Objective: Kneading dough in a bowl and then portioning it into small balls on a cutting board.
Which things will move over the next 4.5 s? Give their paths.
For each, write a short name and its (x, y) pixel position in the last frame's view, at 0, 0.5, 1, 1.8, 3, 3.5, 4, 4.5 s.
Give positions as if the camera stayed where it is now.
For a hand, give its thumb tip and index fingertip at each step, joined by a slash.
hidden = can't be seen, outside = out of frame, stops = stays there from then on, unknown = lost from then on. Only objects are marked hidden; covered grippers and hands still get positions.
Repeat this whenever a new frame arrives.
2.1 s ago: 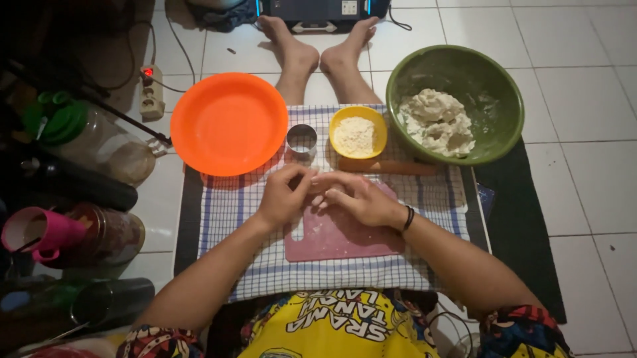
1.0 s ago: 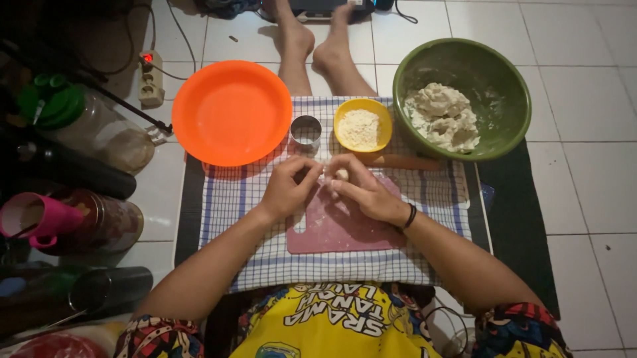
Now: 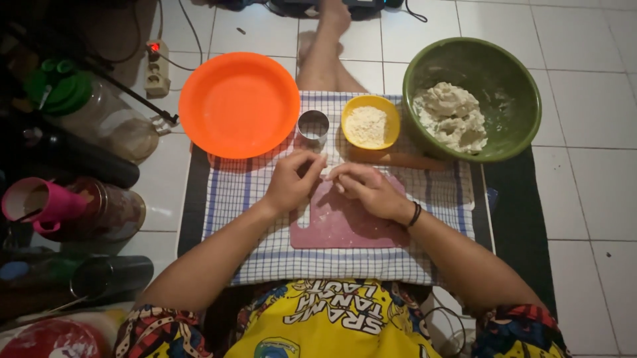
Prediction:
small piece of dough: (340, 183) (339, 179) (338, 175) (341, 180) (343, 179) (354, 158) stops
left hand: (324, 162)/(326, 167) (325, 163)/(327, 168) (325, 161)/(326, 167) (324, 162)/(325, 167) (328, 166)/(328, 164) (341, 176)/(334, 159) (355, 194)/(350, 179) (338, 177)/(332, 171)
right hand: (343, 177)/(327, 178) (344, 183)/(360, 204) (339, 194)/(327, 159) (335, 190)/(323, 178) (340, 183)/(327, 179) (368, 152)/(341, 143) (374, 142)/(340, 136) (378, 148)/(343, 136)

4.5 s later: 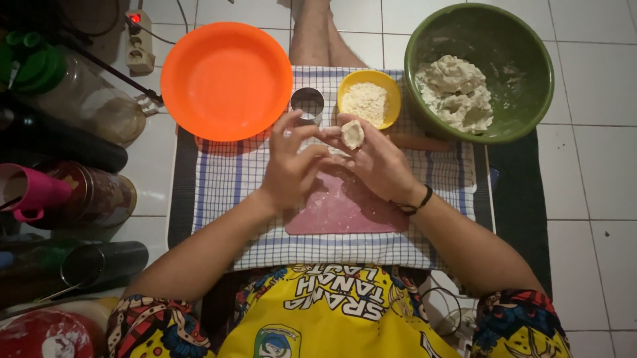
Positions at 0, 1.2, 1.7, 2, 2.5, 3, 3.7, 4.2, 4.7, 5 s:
small piece of dough: (352, 134) (338, 162) (351, 143) (349, 130) (341, 138) (338, 140) (333, 144) (330, 149) (331, 152) (329, 155)
left hand: (336, 159)/(329, 153) (324, 148)/(318, 130) (310, 135)/(311, 130) (310, 136)/(312, 132) (309, 138)/(312, 133) (309, 140)/(312, 134) (345, 169)/(340, 158) (348, 173)/(339, 166) (332, 157)/(330, 152) (329, 157)/(325, 153)
right hand: (379, 129)/(342, 114) (347, 143)/(320, 147) (359, 133)/(339, 126) (349, 173)/(345, 104) (342, 164)/(335, 114) (348, 173)/(331, 115) (372, 130)/(327, 122) (366, 137)/(323, 126) (364, 135)/(318, 128) (362, 136)/(317, 135)

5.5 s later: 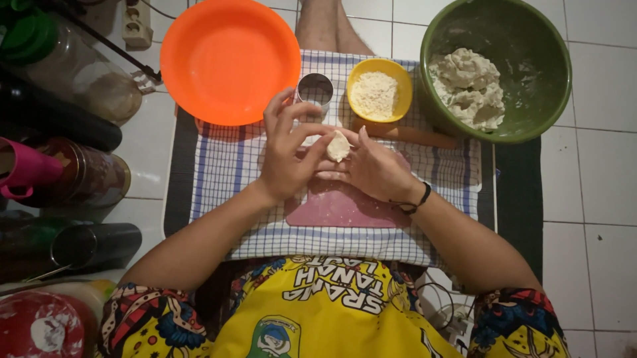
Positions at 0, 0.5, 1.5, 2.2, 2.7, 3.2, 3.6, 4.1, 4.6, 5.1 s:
small piece of dough: (338, 147) (344, 143) (339, 149) (349, 156) (348, 159) (349, 161) (353, 163) (357, 158) stops
left hand: (335, 136)/(332, 131) (322, 128)/(327, 128) (328, 130)/(330, 126) (357, 186)/(365, 172) (353, 193)/(363, 183) (353, 193)/(355, 190) (347, 191)/(370, 186) (344, 182)/(366, 181) (342, 176)/(360, 175) (342, 171)/(358, 175)
right hand: (362, 127)/(326, 126) (343, 144)/(328, 123) (345, 151)/(327, 136) (344, 180)/(333, 152) (343, 186)/(332, 157) (343, 190)/(334, 162) (344, 186)/(336, 164) (342, 180)/(338, 162) (341, 178)/(338, 162) (339, 173)/(339, 161)

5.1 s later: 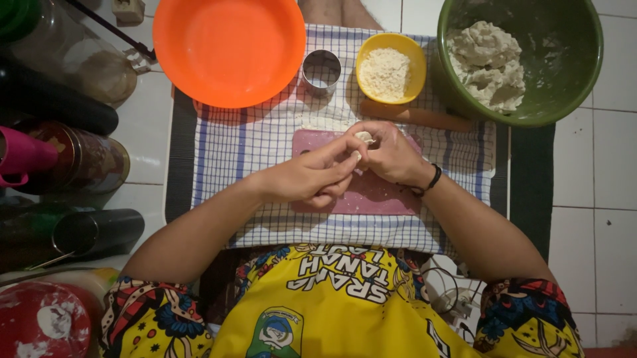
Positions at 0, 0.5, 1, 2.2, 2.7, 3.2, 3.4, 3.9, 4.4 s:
left hand: (348, 155)/(366, 159) (349, 153)/(366, 157) (350, 153)/(366, 157) (352, 156)/(371, 144) (354, 156)/(371, 145) (351, 160)/(366, 149) (352, 158)/(365, 149) (352, 156)/(365, 148) (358, 154)/(352, 131)
right hand: (345, 157)/(344, 143) (343, 158)/(343, 143) (344, 155)/(343, 140) (344, 159)/(344, 145) (344, 160)/(345, 145) (344, 162)/(348, 149) (345, 159)/(346, 147) (344, 160)/(345, 145) (343, 142)/(345, 135)

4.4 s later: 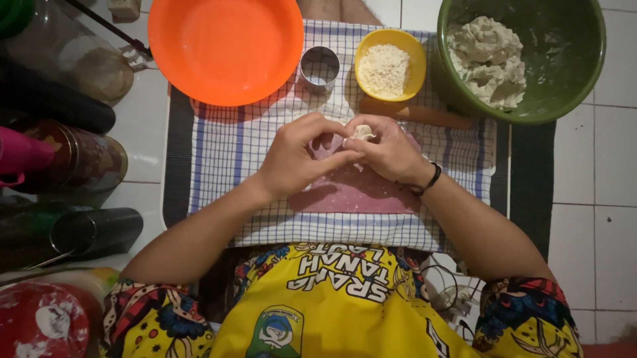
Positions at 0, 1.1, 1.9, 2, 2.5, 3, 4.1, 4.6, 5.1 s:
small piece of dough: (362, 133) (346, 141) (349, 142) (350, 144) (347, 141) (351, 136) hidden (346, 138) (345, 143)
left hand: (356, 156)/(349, 134) (344, 136)/(345, 135) (343, 136)/(348, 116) (337, 128)/(341, 122) (334, 117)/(335, 121) (329, 110)/(331, 110) (328, 115)/(329, 114) (330, 117)/(332, 115) (332, 118)/(333, 117)
right hand: (340, 144)/(342, 138) (339, 171)/(329, 129) (350, 127)/(334, 135) (350, 130)/(334, 139) (350, 125)/(333, 141) (342, 142)/(328, 120) (343, 144)/(361, 174) (332, 158)/(323, 123) (336, 148)/(323, 139)

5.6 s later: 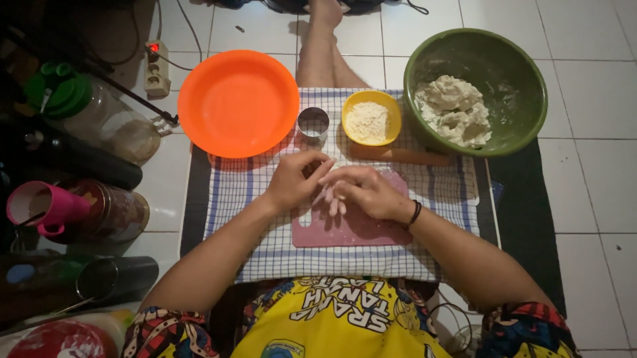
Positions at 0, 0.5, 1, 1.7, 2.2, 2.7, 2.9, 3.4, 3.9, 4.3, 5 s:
right hand: (338, 184)/(321, 178) (333, 187)/(321, 175) (341, 189)/(328, 151) (346, 187)/(335, 188) (350, 170)/(323, 158) (347, 179)/(335, 184) (345, 178)/(329, 161) (346, 189)/(331, 188) (338, 206)/(328, 178) (343, 178)/(326, 178) (342, 187)/(325, 162)

